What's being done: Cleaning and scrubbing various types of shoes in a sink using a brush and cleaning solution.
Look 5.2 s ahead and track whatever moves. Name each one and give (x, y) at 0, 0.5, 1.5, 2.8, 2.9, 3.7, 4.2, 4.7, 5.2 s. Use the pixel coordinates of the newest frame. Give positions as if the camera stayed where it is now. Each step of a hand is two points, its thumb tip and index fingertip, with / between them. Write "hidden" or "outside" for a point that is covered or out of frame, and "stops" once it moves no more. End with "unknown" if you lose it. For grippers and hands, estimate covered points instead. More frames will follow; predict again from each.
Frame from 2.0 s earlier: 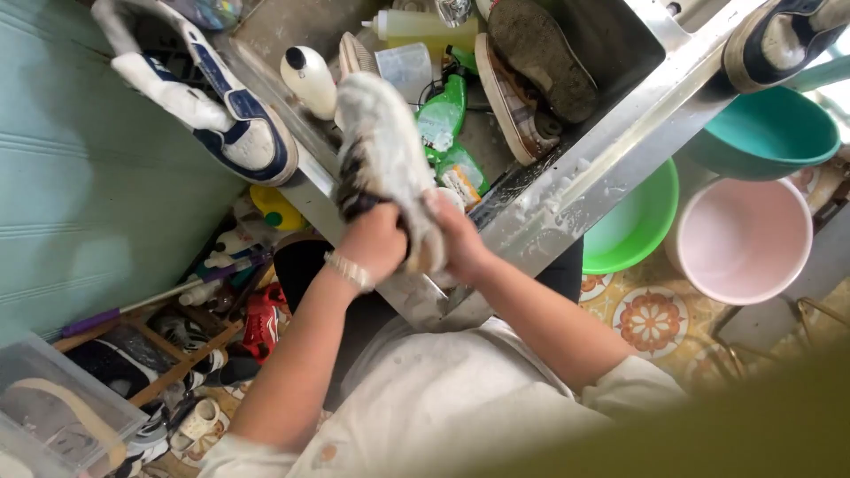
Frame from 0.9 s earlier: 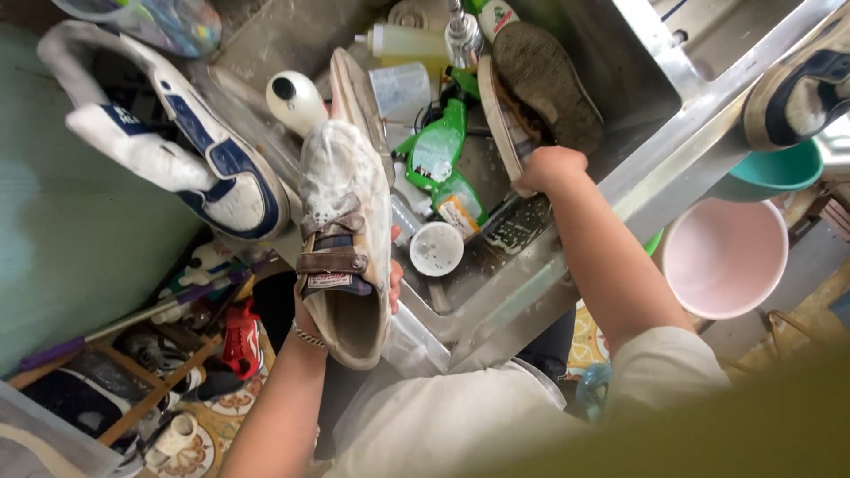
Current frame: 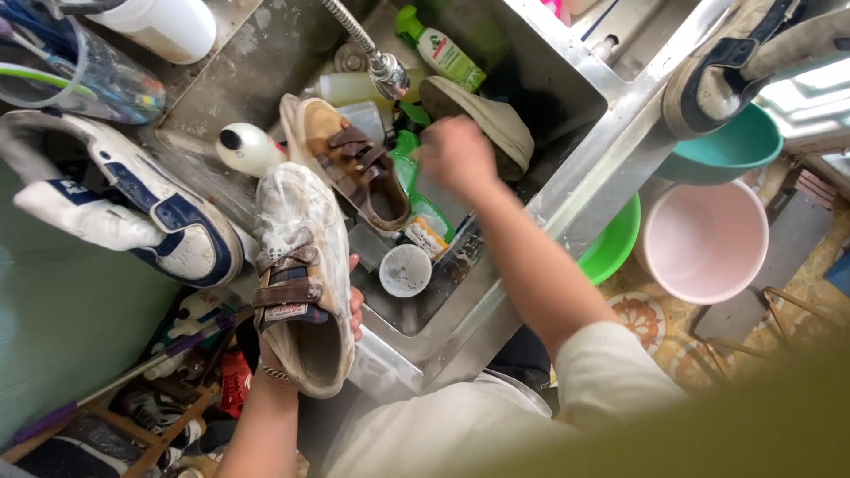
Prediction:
soapy brown plaid strap sneaker: (304, 276) (302, 277) (297, 274) (321, 264) (320, 260) (356, 261) (369, 241) (360, 249) (383, 237)
white sneaker with dirty sole: (489, 119) (430, 142) (427, 161) stops
black long-handled brush: hidden hidden hidden (413, 264) (426, 260) (420, 285) (416, 301) (404, 327) (388, 326)
left hand: (289, 287)/(361, 260) (304, 282)/(364, 264) (250, 299)/(352, 274) (297, 281)/(337, 268) (299, 276)/(329, 259) (313, 273)/(346, 234) (359, 249)/(375, 229) (361, 260)/(374, 236) (376, 261)/(397, 229)
right hand: (427, 156)/(433, 148) (406, 168)/(451, 145) (453, 139)/(453, 137) (443, 268)/(431, 262) (478, 280)/(452, 256) (423, 296)/(419, 297) (434, 314)/(433, 319) (431, 346)/(431, 350) (424, 282)/(422, 285)

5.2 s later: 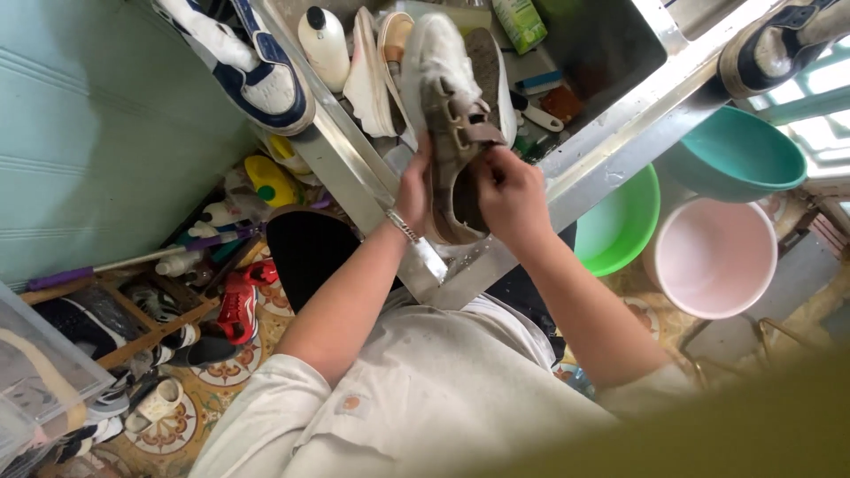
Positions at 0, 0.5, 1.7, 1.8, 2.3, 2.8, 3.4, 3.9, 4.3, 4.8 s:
soapy brown plaid strap sneaker: (448, 126) (399, 102) (416, 123) (425, 120) (412, 113) (424, 120) (431, 115) (423, 104) (416, 101) (424, 113)
black long-handled brush: (442, 196) (429, 187) (446, 181) (454, 181) (438, 204) (436, 230) (472, 194) (447, 196) stops
left hand: (438, 144)/(459, 126) (393, 105)/(416, 85) (410, 127)/(431, 112) (414, 129)/(434, 117) (398, 115)/(430, 116) (398, 125)/(399, 99) (413, 133)/(427, 114) (392, 117)/(416, 108) (390, 108)/(399, 82) (393, 111)/(401, 95)
right hand: (481, 166)/(478, 169) (456, 223)/(452, 224) (464, 201)/(459, 202) (465, 196)/(458, 197) (473, 231)/(467, 233) (457, 238)/(452, 246) (474, 170)/(469, 176) (464, 203)/(460, 212) (460, 199)/(459, 208) (473, 204)/(468, 205)

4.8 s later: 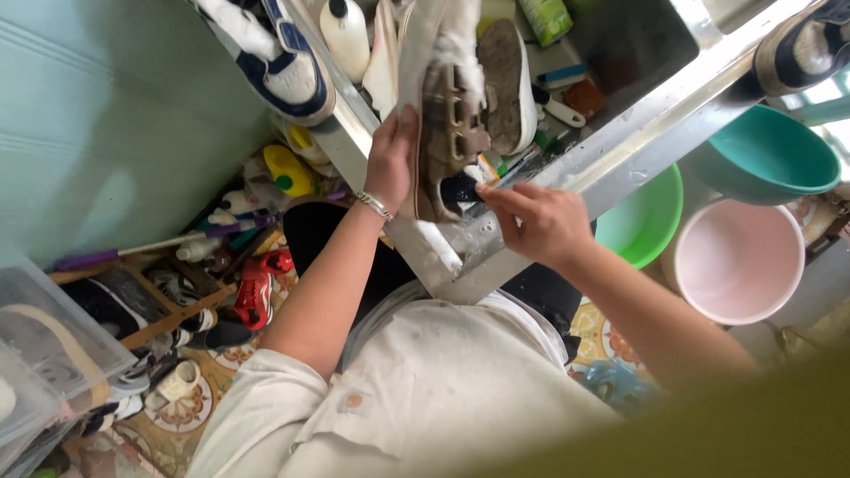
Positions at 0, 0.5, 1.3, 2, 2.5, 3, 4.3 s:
soapy brown plaid strap sneaker: (445, 106) (431, 106) (410, 100) (410, 109) (413, 115) (439, 129) (424, 115)
black long-handled brush: (461, 190) (449, 214) (437, 181) (438, 178) (439, 182) hidden (449, 220)
left hand: (413, 104)/(422, 88) (405, 101)/(409, 76) (384, 109)/(404, 91) (392, 118)/(417, 105) (385, 135)/(393, 120) (420, 126)/(455, 123) (398, 130)/(397, 97)
right hand: (491, 200)/(486, 201) (471, 226)/(463, 229) (463, 202)/(462, 197) (467, 205)/(462, 214) (475, 208)/(471, 212) (474, 182)/(468, 190) (475, 233)/(463, 235)

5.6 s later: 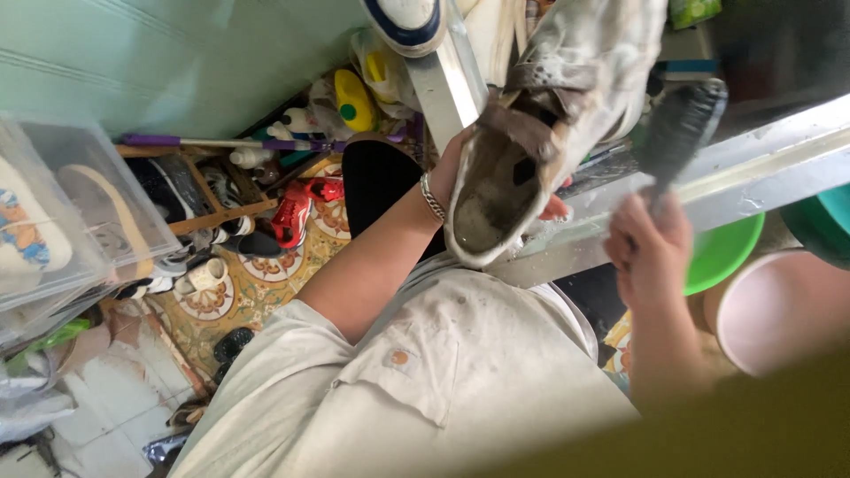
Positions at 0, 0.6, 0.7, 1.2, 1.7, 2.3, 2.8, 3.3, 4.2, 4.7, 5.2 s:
soapy brown plaid strap sneaker: (547, 119) (532, 127) (534, 131) (535, 141) (485, 117) (464, 135) (470, 134) (472, 122) (574, 150) (575, 156) (579, 168)
black long-handled brush: (679, 133) (590, 110) (589, 112) (620, 173) (692, 44) hidden hidden (675, 95) stops
blue scrub brush: (685, 68) (685, 68) (685, 68) (685, 68) (677, 49) (669, 32) (711, 33) (695, 78) (648, 208) (602, 242) (652, 218)
left hand: (487, 104)/(564, 164) (464, 138)/(462, 115) (494, 201)/(505, 165) (533, 210)/(516, 170) (489, 241)/(476, 222) (475, 250)/(467, 231) (477, 245)/(478, 228) (478, 241)/(482, 213) (604, 221)/(607, 207) (587, 223)/(581, 218) (613, 238)/(605, 229)
right hand: (623, 200)/(641, 210) (530, 173)/(560, 170) (533, 171)/(559, 165) (630, 123)/(617, 136) (687, 77)/(685, 90) (671, 57)/(674, 31) (702, 48)/(729, 14) (519, 181)/(524, 175) (670, 166)/(646, 181) (606, 195)/(593, 214) (676, 175)/(648, 193)

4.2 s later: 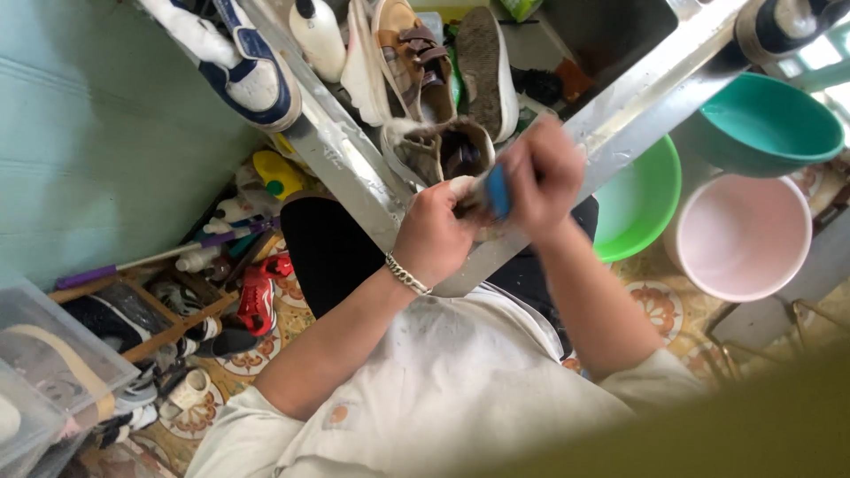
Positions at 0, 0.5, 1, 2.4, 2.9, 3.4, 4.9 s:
soapy brown plaid strap sneaker: (445, 159) (450, 164) (455, 173) (475, 183) (481, 169) (458, 163) (447, 157)
blue scrub brush: (497, 191) (470, 234) (504, 199) (550, 186) (521, 205) (453, 239) (465, 203)
left hand: (495, 212)/(492, 198) (483, 218)/(478, 215) (507, 223)/(498, 218) (507, 220)/(512, 206) (467, 235)/(494, 190) (432, 172)/(443, 182) (411, 174)/(434, 171)
right hand: (507, 150)/(502, 168) (465, 192)/(469, 210) (518, 155)/(509, 176) (573, 143)/(569, 167) (555, 170)/(545, 193) (461, 207)/(463, 213) (481, 168)/(479, 188)

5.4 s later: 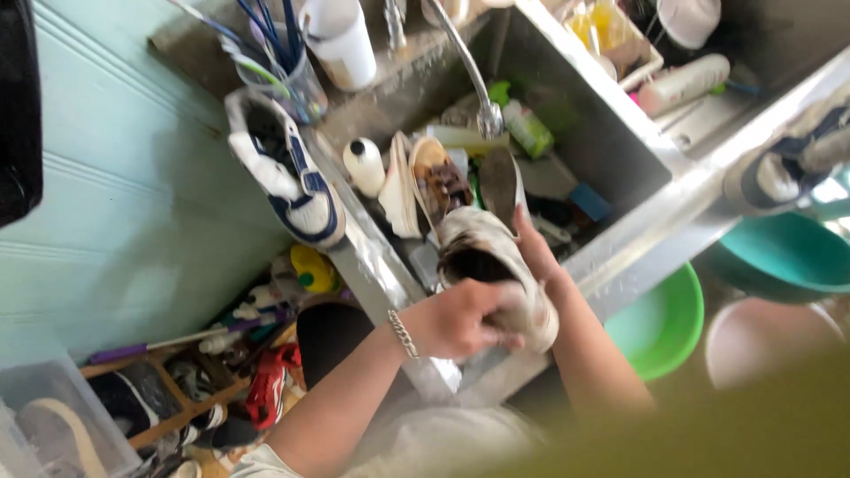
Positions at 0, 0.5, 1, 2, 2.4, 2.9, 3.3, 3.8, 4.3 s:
soapy brown plaid strap sneaker: (494, 276) (525, 189) (502, 211) (498, 191) (502, 179) (498, 168) (499, 162) (497, 151) (514, 136)
metal faucet handle: (394, 19) outside (406, 3) (406, 3) (406, 3) (406, 3) (406, 3) hidden hidden
left hand: (522, 348)/(520, 322) (433, 76)/(420, 13) (445, 105)/(449, 92) (492, 205)/(490, 199) (502, 196)/(495, 183) (492, 185)/(483, 175) (477, 169)/(468, 167) (477, 157)/(474, 155) (483, 169)/(465, 145)
right hand: (526, 213)/(493, 243) (533, 154)/(559, 141) (501, 167)/(513, 170) (509, 137)/(517, 158) (519, 126)/(521, 148) (515, 123)/(516, 140) (510, 126)/(513, 134) (505, 129)/(528, 119) (519, 112)/(545, 113)

